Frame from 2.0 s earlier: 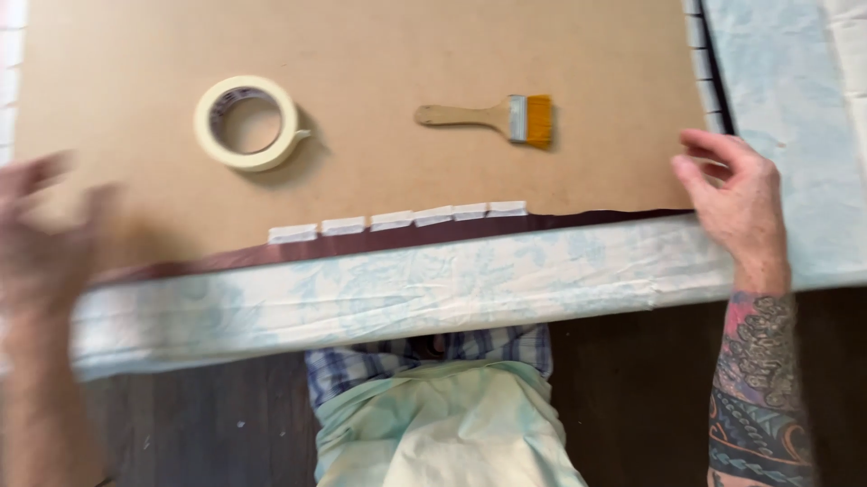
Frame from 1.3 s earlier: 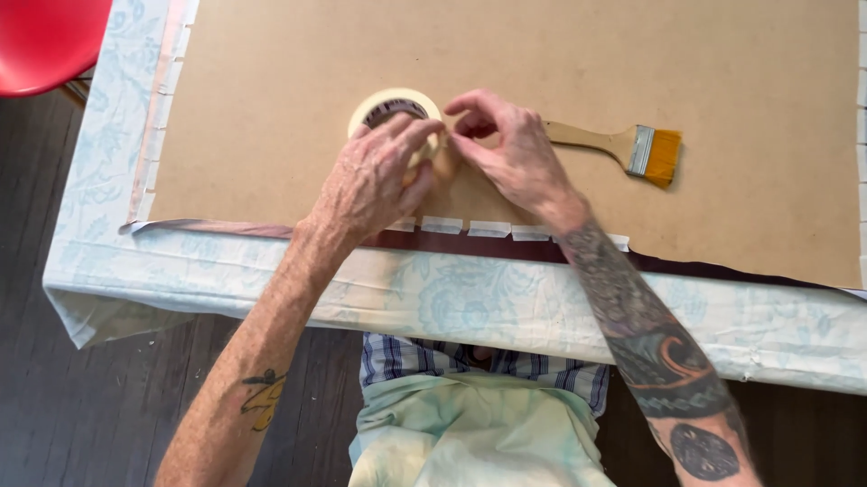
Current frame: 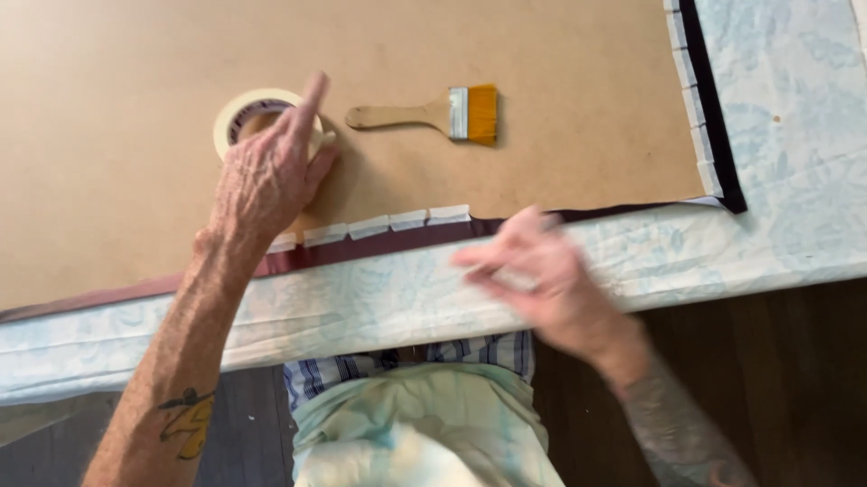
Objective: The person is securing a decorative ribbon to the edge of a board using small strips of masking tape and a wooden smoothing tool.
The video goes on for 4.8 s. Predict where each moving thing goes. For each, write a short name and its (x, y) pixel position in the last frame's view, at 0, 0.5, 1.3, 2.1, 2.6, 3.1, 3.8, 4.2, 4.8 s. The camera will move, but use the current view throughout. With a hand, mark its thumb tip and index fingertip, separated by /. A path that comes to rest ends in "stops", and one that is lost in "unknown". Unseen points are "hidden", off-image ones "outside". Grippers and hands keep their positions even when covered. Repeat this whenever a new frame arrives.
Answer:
left hand: (334, 140)/(317, 75) (505, 233)/(488, 198) (490, 201)/(479, 204) (476, 204)/(472, 206) (484, 210)/(473, 212) (456, 200)/(472, 210) (479, 212)/(477, 214) (476, 217)/(477, 216) (474, 198)/(481, 209)
right hand: (471, 287)/(454, 255) (508, 221)/(509, 193) (495, 207)/(515, 209) (494, 213)/(509, 206) (495, 217)/(509, 206) (515, 212)/(508, 209) (501, 226)/(512, 216) (503, 224)/(514, 217) (500, 219)/(519, 217)

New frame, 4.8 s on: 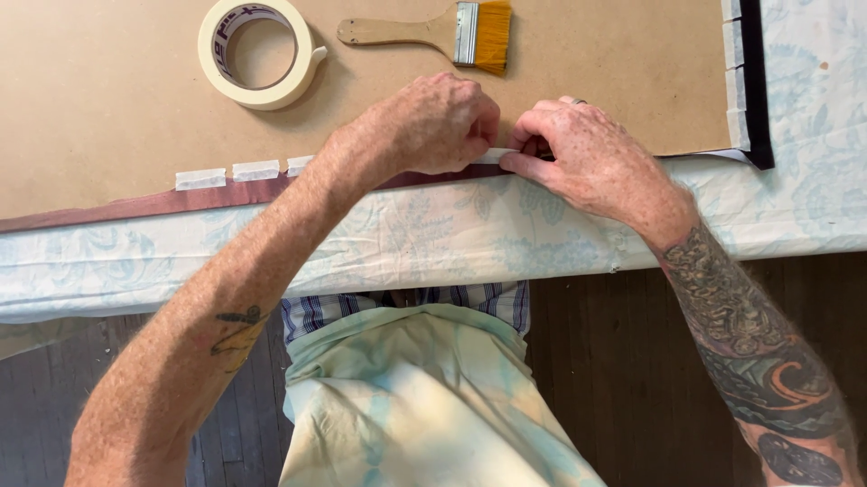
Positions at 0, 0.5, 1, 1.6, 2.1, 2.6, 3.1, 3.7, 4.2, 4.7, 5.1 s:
left hand: (476, 137)/(483, 151) (484, 157)/(481, 158) (475, 155)/(478, 157) (482, 148)/(475, 156) (493, 150)/(474, 145) (486, 151)/(475, 151) (481, 154)/(474, 150) (491, 207)/(479, 163) (511, 232)/(487, 155) (525, 226)/(489, 145) (540, 228)/(499, 133)
right hand: (502, 161)/(524, 160) (506, 169)/(518, 168) (497, 169)/(517, 166) (496, 158)/(526, 169) (492, 154)/(536, 168) (491, 156)/(525, 166) (496, 159)/(515, 164) (493, 158)/(523, 166) (496, 154)/(518, 162) (507, 158)/(556, 153) (450, 52)/(428, 23)

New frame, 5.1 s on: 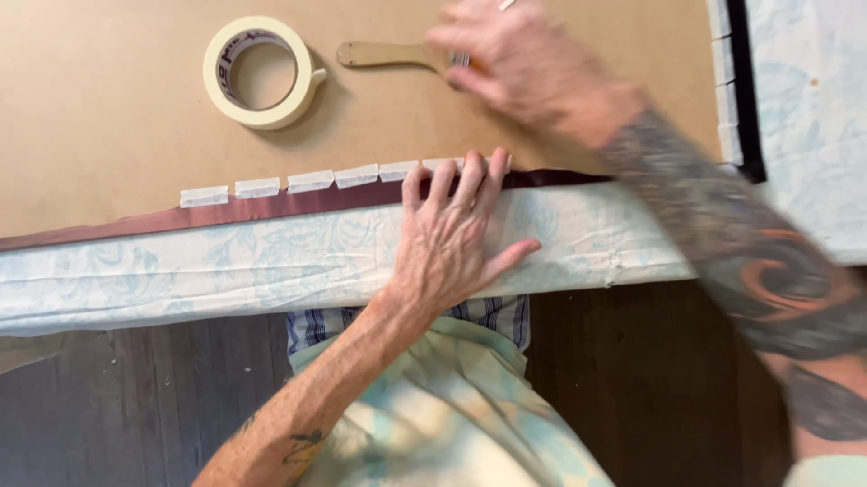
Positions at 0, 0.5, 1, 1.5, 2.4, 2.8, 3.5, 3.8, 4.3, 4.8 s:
wooden-handled brush with orange bristles: (427, 57) (477, 62) (564, 151) (568, 83) (576, 84) stops
left hand: (538, 243)/(496, 151) (478, 251)/(460, 215) (490, 234)/(463, 186) (467, 180)/(456, 159) (441, 165)/(466, 153) (484, 164)/(481, 161) (487, 169)/(470, 165) (481, 167)/(468, 167) (487, 165)/(467, 165) (476, 161)/(468, 162)
right hand: (447, 73)/(426, 46) (470, 75)/(444, 48) (549, 152)/(491, 147) (533, 96)/(522, 73) (499, 160)/(511, 156) (502, 159)/(508, 158) (494, 167)/(515, 167) (492, 164)/(515, 171) (489, 164)/(518, 171) (490, 166)/(522, 170)

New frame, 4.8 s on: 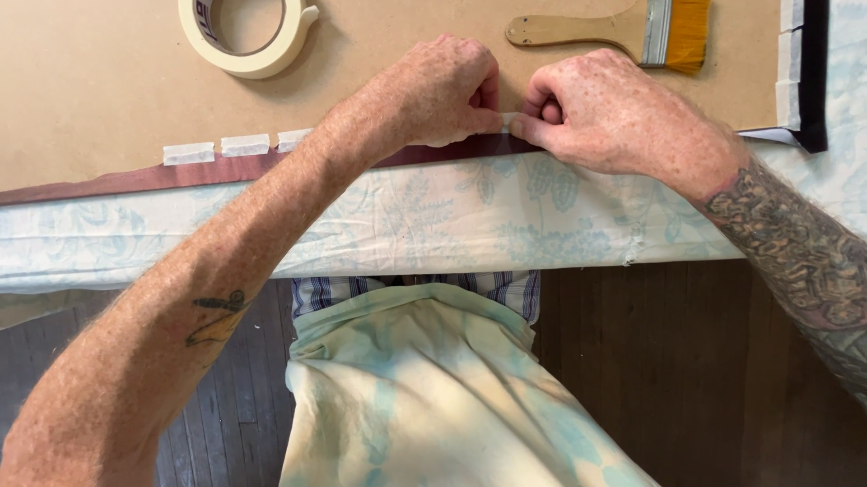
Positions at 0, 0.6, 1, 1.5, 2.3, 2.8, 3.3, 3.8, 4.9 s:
wooden-handled brush with orange bristles: (616, 31) (616, 31) (616, 31) (615, 32) (628, 109) (607, 110) (653, 84) (674, 100) (673, 104)
left hand: (494, 122)/(485, 123) (498, 122)/(479, 125) (480, 113)/(483, 110) (493, 69)/(490, 90) (572, 268)/(533, 165) (576, 282)/(539, 171) (576, 294)/(548, 172) stops
right hand: (509, 128)/(546, 134) (507, 128)/(540, 139) (511, 146)/(542, 134) (575, 68)/outside (615, 115)/(536, 116) (602, 114)/(515, 115) (638, 88)/(543, 107) (657, 113)/(558, 115) (638, 113)/(539, 106)

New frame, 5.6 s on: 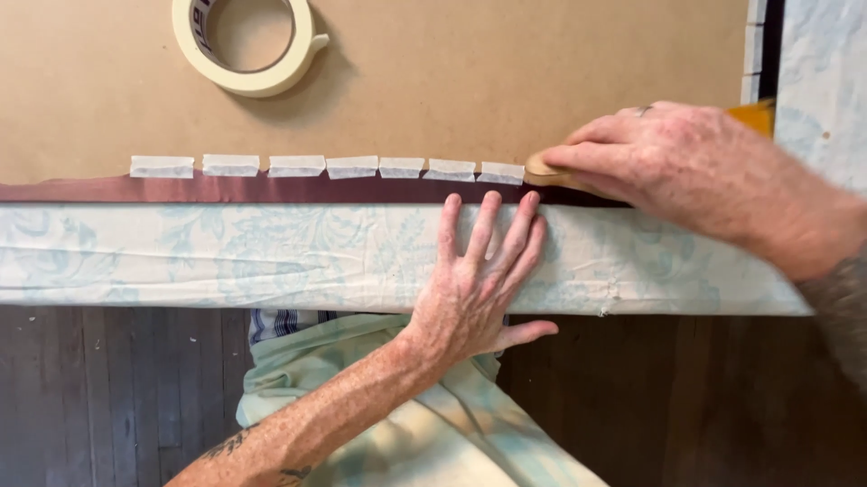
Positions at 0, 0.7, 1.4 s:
wooden-handled brush with orange bristles: (653, 156) (577, 135) (606, 138)
right hand: (616, 179)/(547, 149) (532, 182)/(472, 157) (560, 178)/(492, 157)

